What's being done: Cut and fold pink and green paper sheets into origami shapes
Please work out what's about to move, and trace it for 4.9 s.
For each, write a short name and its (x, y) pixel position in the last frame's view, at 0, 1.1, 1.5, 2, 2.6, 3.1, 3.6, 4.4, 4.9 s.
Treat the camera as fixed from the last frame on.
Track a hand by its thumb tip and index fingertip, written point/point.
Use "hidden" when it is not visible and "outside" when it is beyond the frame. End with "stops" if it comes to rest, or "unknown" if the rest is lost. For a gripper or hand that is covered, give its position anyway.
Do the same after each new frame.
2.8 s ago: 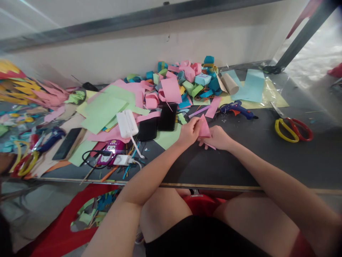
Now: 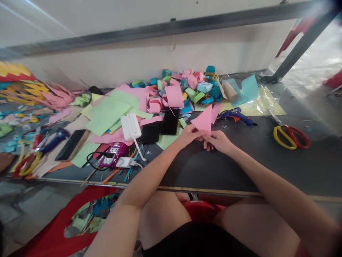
left hand: (209, 131)/(202, 135) (206, 125)/(200, 139) (203, 122)/(200, 138) (196, 118)/(201, 124) (198, 118)/(199, 118) (201, 122)/(199, 114) (201, 122)/(199, 118) (207, 131)/(205, 130) (208, 135)/(204, 135)
right hand: (201, 135)/(201, 141) (200, 135)/(201, 142) (201, 133)/(201, 142) (200, 133)/(201, 141) (202, 130)/(203, 140) (202, 130)/(203, 140) (202, 130)/(203, 141) (211, 123)/(212, 135) (209, 126)/(212, 137)

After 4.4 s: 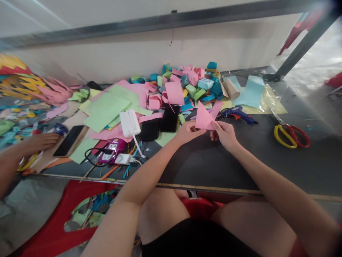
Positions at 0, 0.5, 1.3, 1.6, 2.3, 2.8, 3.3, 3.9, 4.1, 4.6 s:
left hand: (207, 129)/(205, 128) (208, 133)/(204, 133) (203, 119)/(199, 122) (206, 124)/(202, 127) (204, 123)/(201, 129) (205, 123)/(202, 129) (203, 124)/(201, 129) (209, 128)/(207, 133) stops
right hand: (212, 120)/(212, 133) (210, 124)/(212, 135) (210, 121)/(210, 127) (206, 126)/(209, 132) (205, 128)/(209, 136) (205, 127)/(209, 135) (213, 125)/(213, 120) (210, 129)/(209, 130) (211, 128)/(209, 130) (213, 127)/(212, 128)

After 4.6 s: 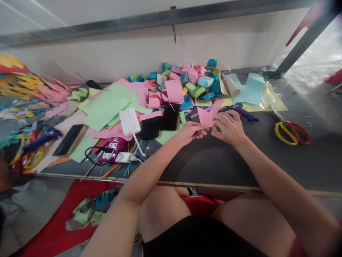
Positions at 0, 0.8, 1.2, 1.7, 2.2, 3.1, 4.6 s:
left hand: (210, 126)/(208, 130) (207, 125)/(204, 129) (205, 127)/(205, 131) (208, 129)/(205, 133) (208, 128)/(205, 132) (203, 125)/(201, 129) (201, 123)/(197, 128)

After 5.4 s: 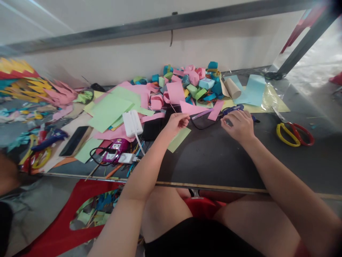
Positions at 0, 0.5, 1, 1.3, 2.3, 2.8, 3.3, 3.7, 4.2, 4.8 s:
pink paper sheet: (191, 109) (207, 118) (208, 121) (205, 122) (205, 122) (205, 119) (207, 119) (205, 117) (207, 120) (209, 118)
left hand: (190, 114)/(188, 120) (199, 123)/(196, 125) (202, 125)/(207, 123) (206, 128)/(208, 128) (203, 126)/(207, 124) (198, 122)/(201, 120) (197, 122)/(202, 120) (198, 114)/(200, 117) (204, 119)/(203, 114) (202, 121)/(200, 118)
right hand: (222, 118)/(223, 122) (210, 127)/(206, 125) (213, 125)/(212, 129) (211, 128)/(210, 130) (219, 124)/(217, 127) (225, 120)/(224, 122) (219, 120)/(217, 117) (212, 123)/(210, 122) (209, 124)/(208, 130) (211, 122)/(215, 128)

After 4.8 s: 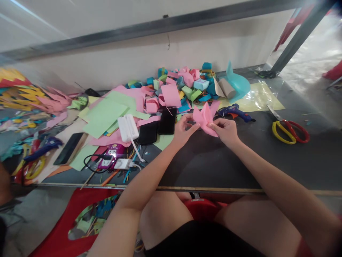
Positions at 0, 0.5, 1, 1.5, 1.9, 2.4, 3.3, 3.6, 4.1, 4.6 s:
pink paper sheet: (205, 119) (207, 126) (206, 127) (201, 122) (206, 119) (207, 123) (205, 135) (204, 132) (199, 133) (201, 129)
left hand: (197, 123)/(196, 120) (211, 141)/(205, 122) (210, 141)/(211, 120) unknown
right hand: (206, 124)/(211, 129) (206, 125)/(214, 130) (203, 133)/(209, 132) (209, 126)/(212, 124) (213, 122)/(213, 120) (213, 127)/(209, 124) (216, 134)/(215, 133) (217, 123)/(211, 125) (200, 134)/(200, 134) (205, 125)/(203, 128)

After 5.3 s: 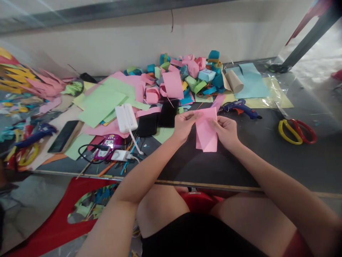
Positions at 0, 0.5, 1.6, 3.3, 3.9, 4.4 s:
pink paper sheet: (206, 129) (205, 130) (206, 130) (198, 111) (202, 105) (202, 108)
left hand: (203, 112)/(201, 114) (204, 113)/(201, 114) (208, 118)/(204, 117) (203, 112)/(198, 118) (209, 120)/(202, 128) (209, 126)/(201, 132)
right hand: (206, 120)/(208, 125) (208, 119)/(208, 122) (214, 115)/(215, 119) (203, 123)/(208, 132) (209, 122)/(215, 136) (207, 124)/(209, 135)

